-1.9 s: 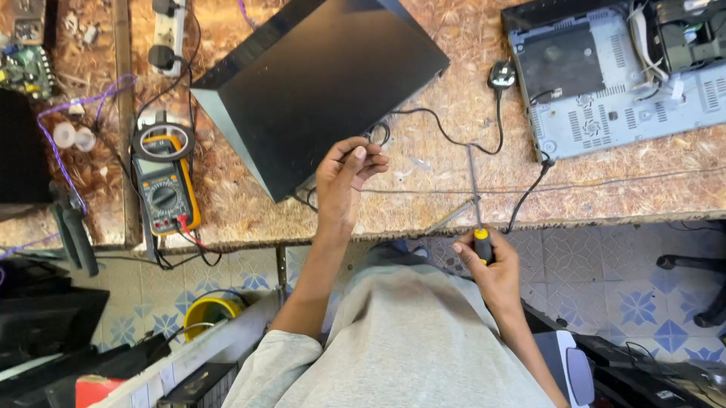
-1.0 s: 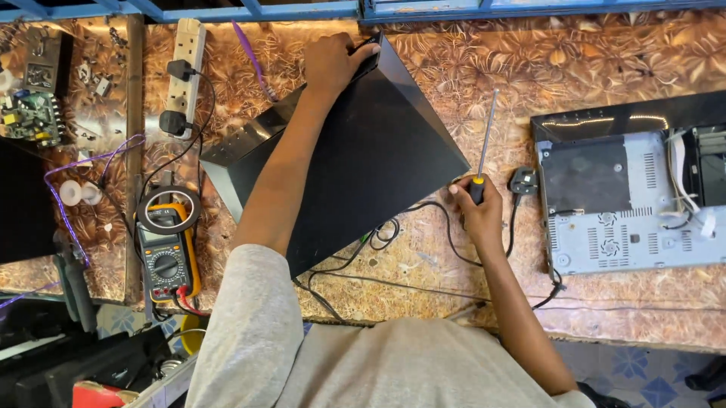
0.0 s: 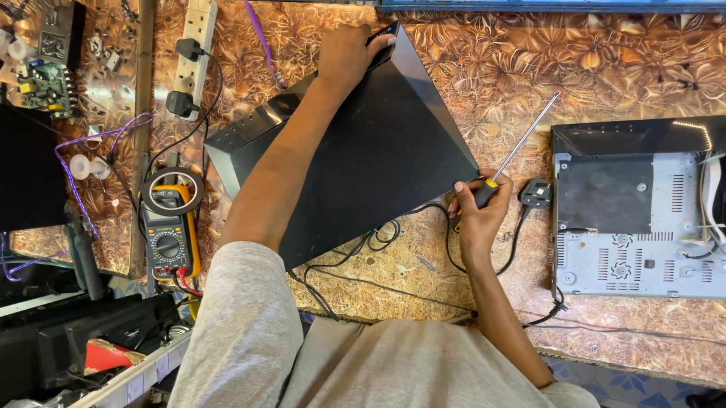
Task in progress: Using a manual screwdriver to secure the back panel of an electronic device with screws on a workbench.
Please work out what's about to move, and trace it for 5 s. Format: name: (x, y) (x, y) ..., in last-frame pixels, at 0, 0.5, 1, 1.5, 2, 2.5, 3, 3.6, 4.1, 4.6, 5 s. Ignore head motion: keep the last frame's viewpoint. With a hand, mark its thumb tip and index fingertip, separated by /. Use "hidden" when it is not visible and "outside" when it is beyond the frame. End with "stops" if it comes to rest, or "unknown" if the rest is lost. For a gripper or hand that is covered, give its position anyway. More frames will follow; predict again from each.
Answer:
black and yellow screwdriver: (501, 170) (500, 165) (495, 153) (491, 165) (484, 171) (485, 170) (522, 223) (500, 299) (509, 292) (510, 299) (513, 298)
left hand: (393, 40)/(364, 28) (393, 38)/(364, 33) (378, 28)/(364, 42) (387, 63)/(378, 58) (391, 58)/(363, 50) (390, 62)/(396, 24) (461, 189)/(477, 173) (463, 207)/(488, 185) (465, 218)/(478, 206) (466, 228)/(473, 219) (478, 218)/(484, 208)
right hand: (461, 182)/(482, 174) (461, 178)/(478, 163) (467, 179)/(478, 155) (464, 193)/(476, 170) (454, 196)/(468, 175) (456, 197)/(469, 175) (512, 260)/(526, 224) (504, 330)/(504, 299) (511, 326)/(513, 294) (516, 331)/(517, 295) (519, 329)/(518, 301)

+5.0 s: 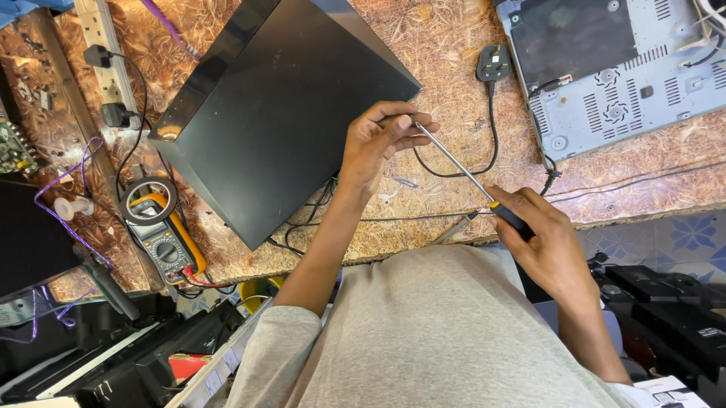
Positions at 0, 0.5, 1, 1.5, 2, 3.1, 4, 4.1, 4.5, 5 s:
black and yellow screwdriver: (481, 190) (487, 199) (492, 200) (504, 200) (500, 196) (479, 187) (465, 159) stops
small screw: (414, 121) (425, 129) (434, 133) (439, 136) (432, 134) (426, 129) (429, 97) stops
left hand: (409, 119)/(417, 107) (425, 131)/(431, 122) (429, 131)/(433, 123) (435, 136)/(441, 132) (429, 134)/(436, 129) (426, 131)/(434, 125) (423, 99)/(422, 68) (422, 98)/(420, 68) (415, 95)/(417, 68) (408, 100)/(412, 72)
right hand: (495, 219)/(486, 191) (502, 226)/(491, 197) (503, 232)/(498, 201) (515, 228)/(510, 199) (513, 225)/(506, 198) (487, 213)/(481, 186) (477, 191)/(474, 159) (478, 190)/(473, 159) (475, 189)/(471, 157) (473, 182)/(464, 157)

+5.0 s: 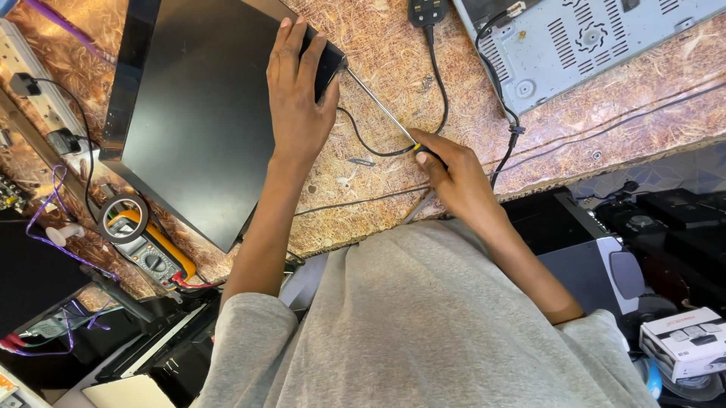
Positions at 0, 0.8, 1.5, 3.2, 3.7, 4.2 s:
black Sony player: (213, 113) (213, 113) hidden hidden hidden (232, 106)
black and yellow screwdriver: (403, 131) (410, 127) (423, 127) (422, 135) stops
left hand: (336, 71)/(325, 39) (397, 114)/(402, 108) unknown
right hand: (420, 156)/(407, 128) (431, 153)/(440, 126) (455, 161)/(478, 136) (465, 171)/(472, 160) (470, 169)/(466, 162) (465, 171)/(472, 158)

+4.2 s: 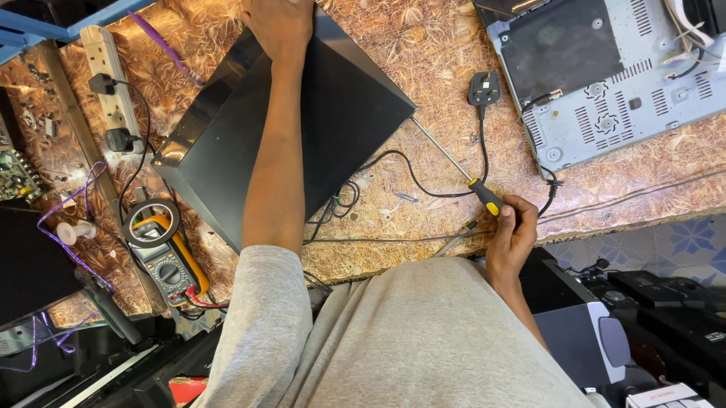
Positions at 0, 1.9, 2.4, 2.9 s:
right hand: (507, 207)/(510, 198) (507, 207)/(507, 200) (499, 207)/(514, 195) (492, 204)/(514, 193)

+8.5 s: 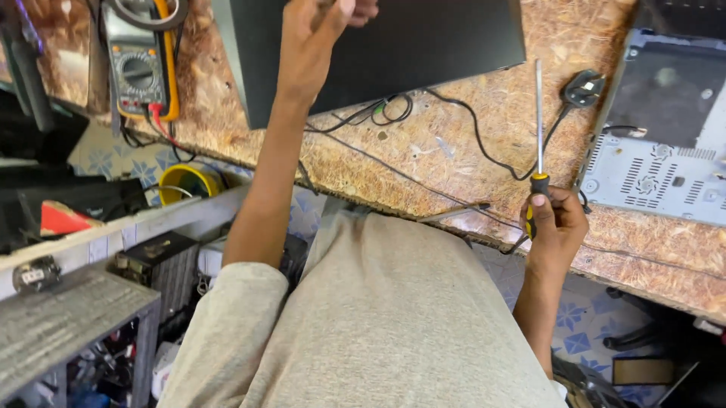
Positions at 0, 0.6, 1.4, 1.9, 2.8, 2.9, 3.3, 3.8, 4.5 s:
black and yellow screwdriver: (540, 164) (479, 149) (365, 201) (374, 230) (429, 250) (431, 252) (426, 261) (401, 270) (399, 270)
left hand: (346, 14)/outside (201, 142)/(199, 132) (222, 78)/(221, 71) (227, 72)/(220, 70) (221, 85)/(217, 80) (223, 83)/(220, 79) (212, 98)/(203, 98) (350, 189)/(356, 182) (347, 179)/(355, 177)
right hand: (538, 192)/(537, 197) (493, 194)/(503, 179) (364, 247)/(382, 236) (372, 276)/(389, 263) (435, 295)/(448, 280) (437, 296)/(449, 281) (433, 305)/(447, 289) (417, 309)/(428, 293) (418, 305)/(428, 291)

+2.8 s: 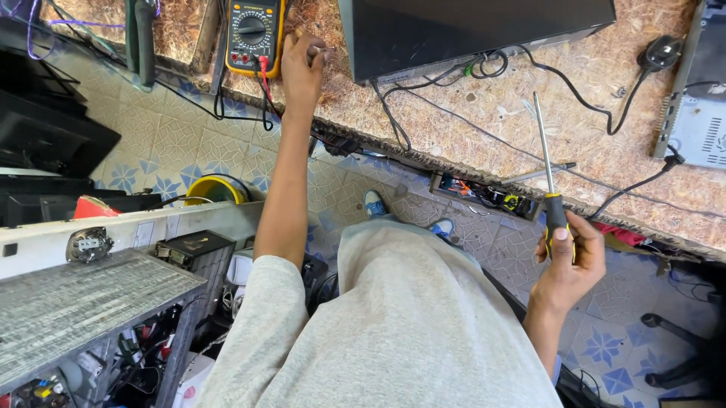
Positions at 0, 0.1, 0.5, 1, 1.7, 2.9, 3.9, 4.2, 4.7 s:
black and yellow screwdriver: (550, 185) (551, 188) (546, 197) (523, 205) (521, 205) (495, 205) (516, 136) (514, 130) (515, 129)
small screw: hidden hidden hidden (477, 125) (467, 124) (452, 129) (494, 57) (491, 53) (491, 50)
left hand: (324, 54)/(324, 47) (325, 53)/(326, 48) (337, 46)/(331, 44) (472, 123)/(475, 121) (461, 122)/(465, 123) (455, 120)/(455, 132) (450, 63)/(466, 15) stops
right hand: (562, 227)/(570, 216) (563, 230)/(571, 218) (559, 240)/(569, 227) (545, 243)/(553, 228) (545, 239)/(553, 226) (509, 234)/(519, 220) (525, 163)/(530, 154) (522, 157)/(527, 151) (523, 157)/(528, 149)

